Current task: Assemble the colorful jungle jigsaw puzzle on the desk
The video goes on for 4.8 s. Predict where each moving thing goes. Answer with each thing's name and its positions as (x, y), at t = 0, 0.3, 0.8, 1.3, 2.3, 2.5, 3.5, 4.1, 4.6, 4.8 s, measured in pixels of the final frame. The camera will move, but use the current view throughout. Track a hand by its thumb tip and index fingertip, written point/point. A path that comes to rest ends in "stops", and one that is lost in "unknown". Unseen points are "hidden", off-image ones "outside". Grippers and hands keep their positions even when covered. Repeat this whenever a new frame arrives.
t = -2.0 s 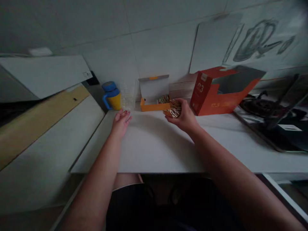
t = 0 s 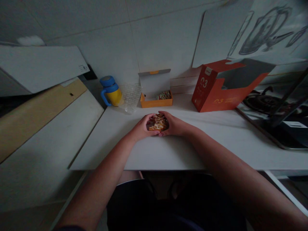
left hand: (159, 133)/(156, 115) (159, 134)/(155, 115) (159, 134)/(155, 114) (158, 131)/(153, 115) (154, 127)/(151, 115) (152, 126)/(151, 114) (153, 126)/(150, 114) (151, 126)/(151, 114) (152, 127)/(152, 115) (155, 128)/(153, 114)
right hand: (159, 137)/(158, 112) (159, 135)/(157, 114) (158, 133)/(157, 112) (159, 133)/(159, 111) (161, 120)/(164, 112) (167, 118)/(163, 114) (168, 123)/(162, 112) (165, 125)/(161, 117) (163, 126)/(158, 119) (163, 127)/(158, 119)

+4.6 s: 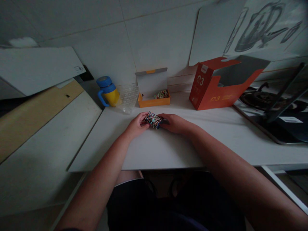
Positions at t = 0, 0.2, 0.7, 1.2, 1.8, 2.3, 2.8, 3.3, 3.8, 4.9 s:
left hand: (150, 126)/(150, 114) (153, 128)/(150, 113) (155, 130)/(151, 113) (153, 128)/(151, 114) (153, 126)/(151, 115) (153, 127)/(151, 116) (155, 130)/(153, 117) stops
right hand: (161, 125)/(155, 118) (161, 126)/(156, 118) (158, 129)/(156, 119) (155, 132)/(154, 114) (155, 131)/(154, 114) (155, 132)/(153, 116) (156, 135)/(153, 116) (158, 134)/(154, 114) (158, 133)/(155, 114) (160, 131)/(157, 111)

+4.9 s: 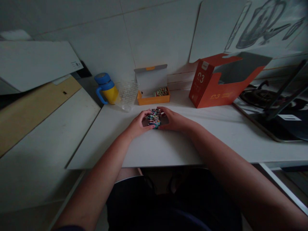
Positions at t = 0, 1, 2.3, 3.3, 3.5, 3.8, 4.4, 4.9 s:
stack of jigsaw pieces: (154, 118) (153, 120) (155, 124) stops
red and black jigsaw piece: hidden hidden (166, 110) (169, 112) (161, 111) (160, 112) (160, 111) (163, 106)
left hand: (155, 127)/(152, 114) (156, 133)/(151, 112) (156, 136)/(155, 117) stops
right hand: (159, 129)/(156, 109) (159, 133)/(154, 112) (169, 109)/(168, 109) (172, 109)/(168, 108) (169, 112)/(162, 105) (167, 113)/(161, 110) (157, 113)/(164, 112) (157, 108)/(161, 108)

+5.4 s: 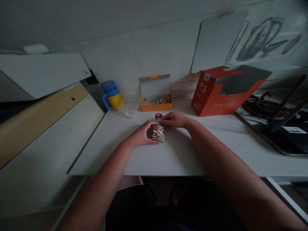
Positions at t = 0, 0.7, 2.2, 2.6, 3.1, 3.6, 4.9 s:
dark blue jigsaw piece: hidden (163, 122) (172, 117) stops
right hand: (158, 123)/(162, 127) (161, 120)/(163, 122) (177, 109)/(178, 110) (172, 114)/(172, 113) (163, 122)/(162, 124) (160, 123)/(160, 121) (162, 126)/(162, 125)

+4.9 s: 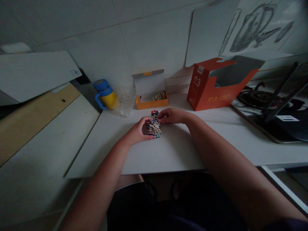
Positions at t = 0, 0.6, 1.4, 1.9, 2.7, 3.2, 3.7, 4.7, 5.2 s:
stack of jigsaw pieces: (154, 128) (154, 127) (154, 129) (152, 126) (125, 111) (126, 111) (131, 113) (136, 115) (137, 115)
red and black jigsaw piece: (154, 113) (154, 113) (154, 113) (154, 113) (154, 113) (154, 113) (154, 113) (145, 127) (145, 126)
dark jigsaw piece with red patch: (158, 118) (158, 116) (161, 112) (158, 112) (160, 107) (154, 113) (151, 121) stops
left hand: (155, 139)/(152, 121) (155, 139)/(152, 120) (156, 140)/(154, 122) (155, 137)/(152, 120) (130, 112)/(128, 111) (131, 112)/(129, 112) (135, 114)/(133, 112) (140, 117)/(138, 114) (141, 118)/(138, 115)
right hand: (158, 123)/(158, 122) (158, 117)/(160, 118) (162, 110)/(162, 110) (156, 111)/(156, 112) (164, 108)/(162, 105) (159, 114)/(158, 113) (156, 119)/(154, 117) (153, 125)/(149, 125) (154, 123)/(150, 124)

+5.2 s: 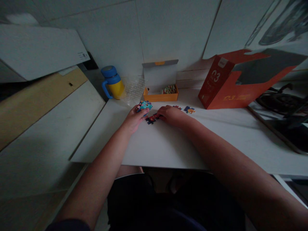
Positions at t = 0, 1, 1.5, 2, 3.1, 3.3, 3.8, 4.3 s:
red and black jigsaw piece: (151, 119) (155, 123) stops
dark blue jigsaw piece: (177, 107) (177, 107) (177, 107) (177, 107) (169, 110) (167, 116) (163, 114) (170, 113)
left hand: (149, 110)/(146, 106) (150, 112)/(148, 109) (147, 109)/(147, 107) (148, 110)/(147, 107) (147, 108)/(146, 106) (142, 104)/(141, 104) stops
right hand: (160, 117)/(156, 117) (159, 120)/(155, 120) (159, 119)/(154, 121) (159, 120)/(156, 120) (164, 113)/(163, 112) (162, 120)/(165, 120) (161, 116)/(160, 116) (167, 115)/(170, 113)

